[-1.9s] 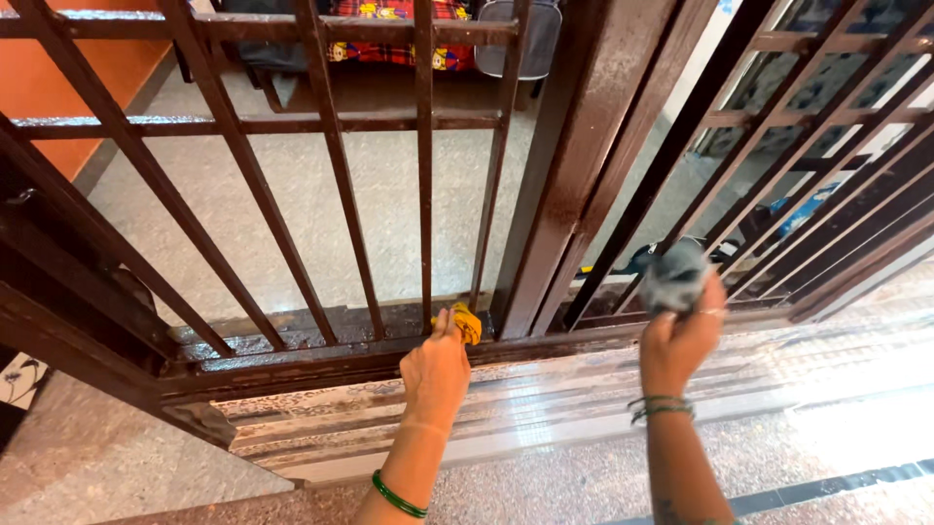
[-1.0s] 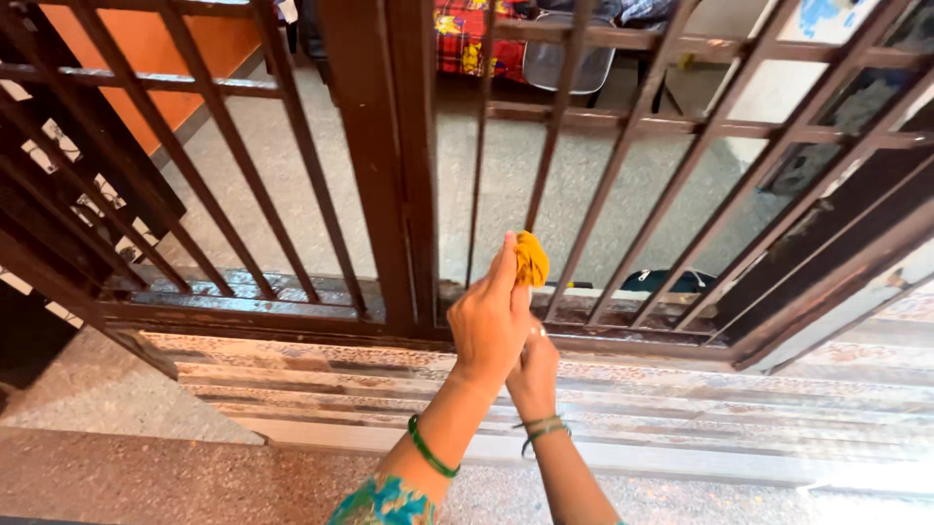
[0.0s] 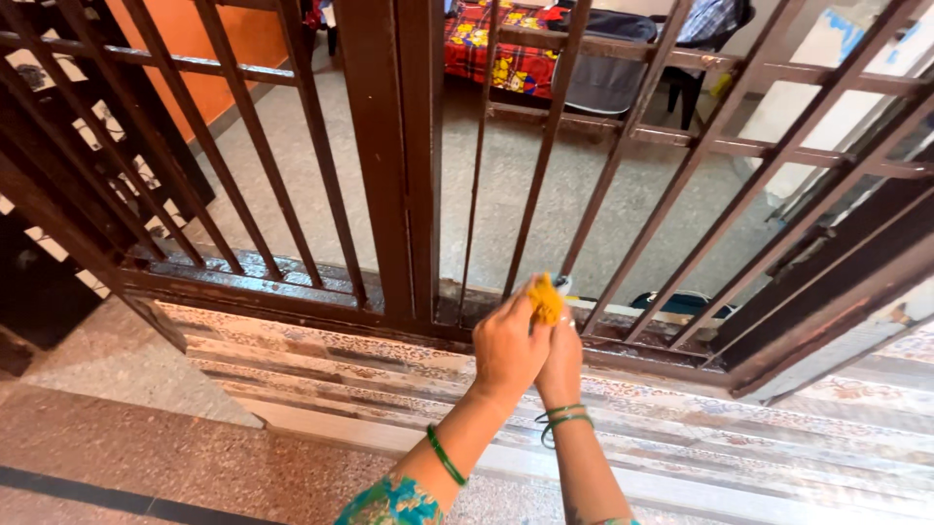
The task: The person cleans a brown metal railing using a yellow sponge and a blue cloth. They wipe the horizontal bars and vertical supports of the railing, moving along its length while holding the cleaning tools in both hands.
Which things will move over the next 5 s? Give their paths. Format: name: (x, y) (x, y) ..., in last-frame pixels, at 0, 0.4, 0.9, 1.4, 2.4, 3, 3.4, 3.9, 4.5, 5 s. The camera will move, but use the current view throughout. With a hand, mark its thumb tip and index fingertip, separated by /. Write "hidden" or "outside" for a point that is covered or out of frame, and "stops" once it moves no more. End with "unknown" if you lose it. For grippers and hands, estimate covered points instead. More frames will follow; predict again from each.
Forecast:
yellow sponge cloth: (544, 300) (573, 266) (546, 324) (599, 308) (574, 314) (578, 324) (573, 270) (551, 297) (541, 327) (525, 337)
light blue cloth: (563, 286) (615, 327) (617, 260) (605, 332) (620, 327) (738, 266) (692, 321) (800, 307) (715, 363) (643, 360)
left hand: (542, 313)/(537, 277) (572, 287)/(560, 284) (540, 338)/(535, 321) (582, 316)/(590, 290) (576, 339)/(569, 327) (572, 336)/(569, 318) (577, 299)/(572, 261) (555, 310)/(542, 288) (535, 342)/(532, 313) (510, 344)/(514, 331)
right hand: (539, 319)/(546, 299) (626, 361)/(646, 311) (612, 292)/(619, 267) (605, 361)/(610, 323) (631, 362)/(623, 329) (728, 295)/(770, 258) (680, 343)/(697, 321) (784, 351)/(850, 311) (715, 377)/(718, 360) (645, 380)/(656, 359)

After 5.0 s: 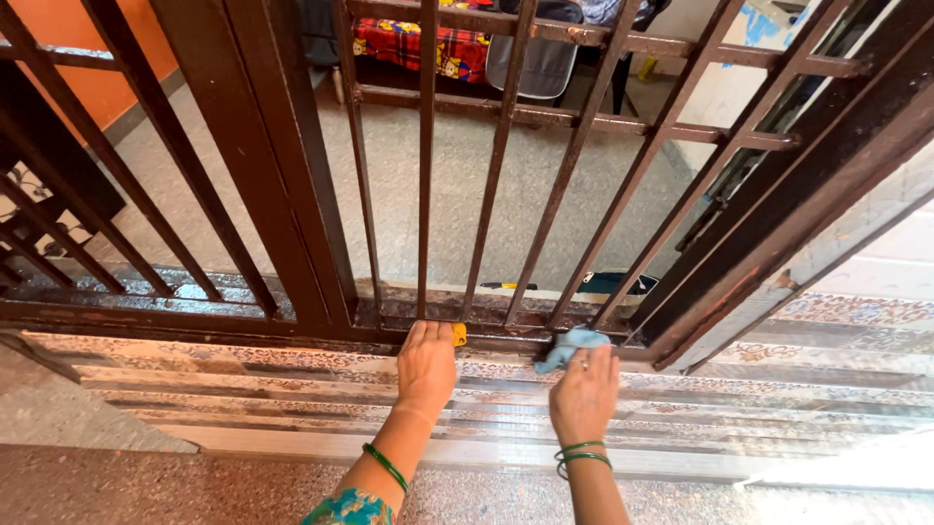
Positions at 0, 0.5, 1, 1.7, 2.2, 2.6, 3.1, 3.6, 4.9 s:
yellow sponge cloth: (457, 334) (453, 338) (370, 290) (384, 291) (385, 286) (440, 251) (431, 311) (493, 248) (502, 322)
light blue cloth: (572, 347) (484, 341) (394, 336) (440, 253) (434, 296) (484, 313) (491, 231) (499, 338) (609, 303)
left hand: (441, 342)/(445, 329) (435, 349)/(441, 321) (372, 303)/(354, 274) (386, 305)/(378, 289) (388, 303)/(375, 272) (437, 268)/(432, 236) (425, 329)/(423, 311) (486, 271)/(474, 223) (493, 346)/(497, 315)
right hand: (575, 367)/(585, 345) (492, 345)/(494, 331) (408, 347)/(406, 319) (455, 291)/(464, 240) (428, 316)/(433, 298) (483, 342)/(513, 308) (485, 267)/(497, 231) (494, 349)/(500, 318) (602, 338)/(617, 298)

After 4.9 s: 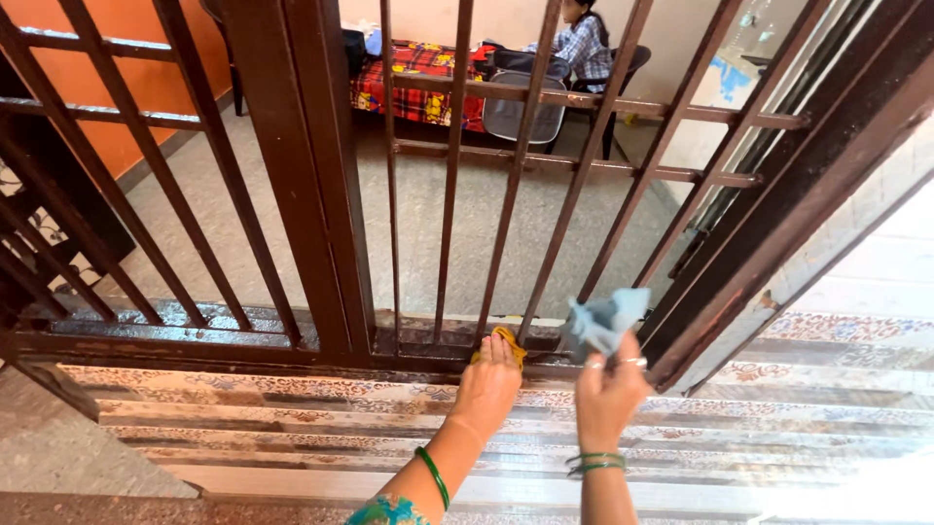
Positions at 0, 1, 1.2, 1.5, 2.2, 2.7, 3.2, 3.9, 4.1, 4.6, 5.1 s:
light blue cloth: (606, 321) (601, 333) (682, 303) (634, 284) (730, 287) (661, 313) (633, 359) (581, 371) (571, 363) (552, 360) (581, 370)
left hand: (498, 367)/(501, 338) (515, 346)/(516, 350) (514, 348)/(515, 352) (515, 347)/(516, 352) (512, 347)/(514, 350) (511, 347)/(514, 350) (511, 348)/(515, 351) (511, 350)/(513, 352) (511, 351)/(513, 353) (509, 359)/(505, 364) (488, 355)/(487, 349)
right hand: (602, 354)/(613, 316) (606, 360)/(629, 333) (678, 336)/(714, 292) (646, 317)/(658, 269) (733, 333)/(769, 282) (652, 339)/(659, 323) (633, 385)/(634, 364) (574, 398)/(585, 363) (568, 386)/(575, 355) (558, 381)/(569, 360) (577, 393)/(580, 381)

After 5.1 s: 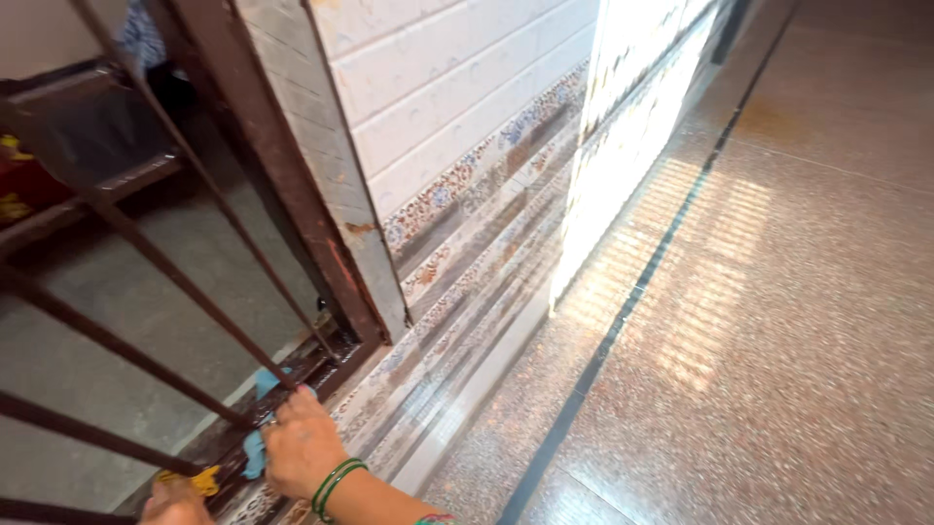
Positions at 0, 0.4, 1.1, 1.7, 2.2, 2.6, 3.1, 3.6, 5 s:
yellow sponge cloth: (197, 480) outside outside outside outside outside outside outside outside
light blue cloth: (258, 430) (244, 447) (255, 437) (239, 439) (180, 512) outside outside outside (196, 467)
left hand: (175, 508)/(170, 501) outside outside outside outside outside outside outside outside
right hand: (271, 455)/(270, 437) (261, 465)/(258, 450) (274, 460)/(275, 446) (248, 464)/(253, 452) outside/(201, 523) outside outside outside (218, 478)/(202, 465)

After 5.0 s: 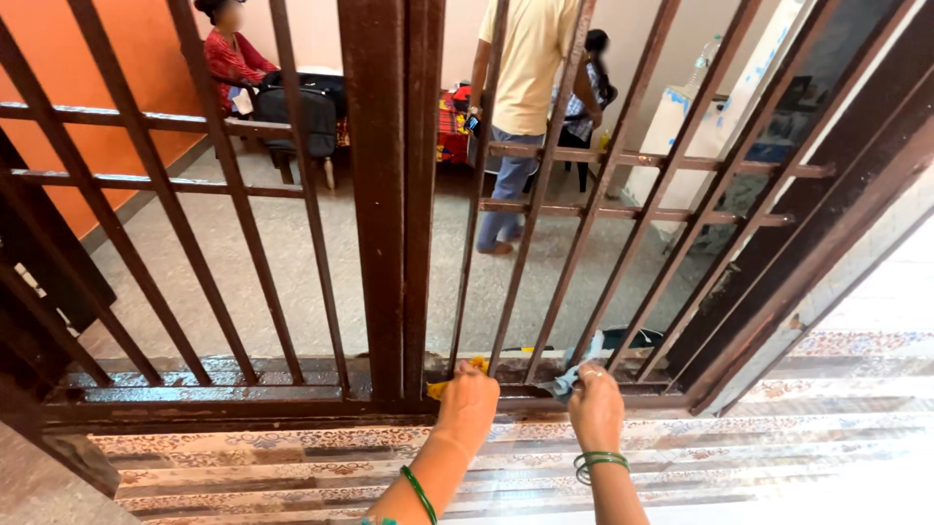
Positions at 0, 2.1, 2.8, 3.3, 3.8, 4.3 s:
yellow sponge cloth: (458, 375) hidden (429, 439) (511, 307) (506, 334) (445, 323)
light blue cloth: (579, 365) (595, 308) (692, 352) (657, 337) (643, 363) (643, 372)
left hand: (477, 386)/(471, 374) outside/(489, 518) (428, 451)/(419, 426) (512, 324)/(497, 288) (509, 336)/(491, 319) (444, 340)/(420, 313)
right hand: (585, 383)/(583, 366) (618, 336)/(609, 297) (692, 390)/(718, 343) (645, 363)/(662, 341) (636, 381)/(645, 361) (633, 395)/(643, 380)

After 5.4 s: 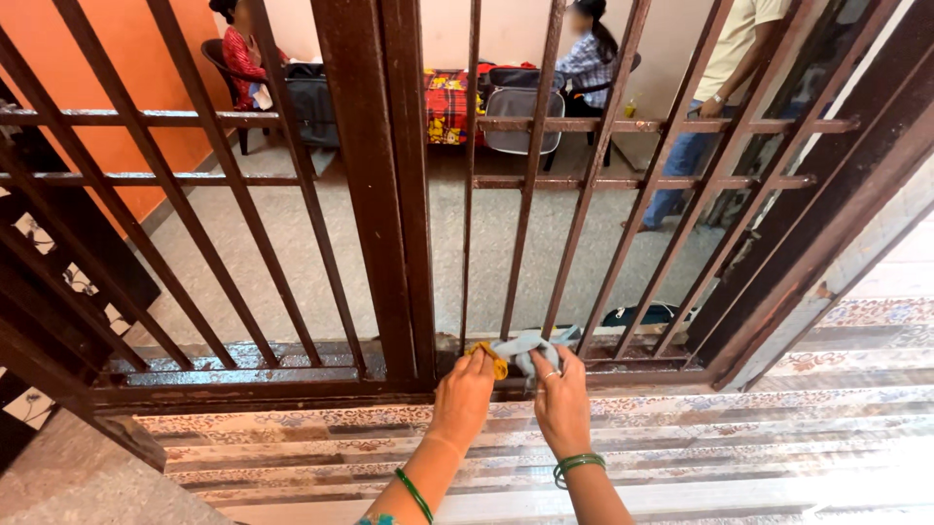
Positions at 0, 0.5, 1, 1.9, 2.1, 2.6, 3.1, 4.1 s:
yellow sponge cloth: (486, 359) (481, 365) (485, 368) (475, 375) stops
light blue cloth: (533, 350) (581, 340) (592, 361) (660, 358) (674, 368) (720, 317) (708, 377) (671, 349)
left hand: (481, 373)/(484, 356) (473, 368)/(476, 372) (478, 358)/(478, 362) (473, 369)/(471, 357) (472, 364)/(470, 354) stops
right hand: (546, 381)/(535, 350) (600, 375)/(597, 341) (599, 393)/(593, 373) (663, 390)/(663, 381) (675, 394)/(672, 392) (705, 340)/(710, 321) (691, 398)/(698, 372) (652, 375)/(651, 343)

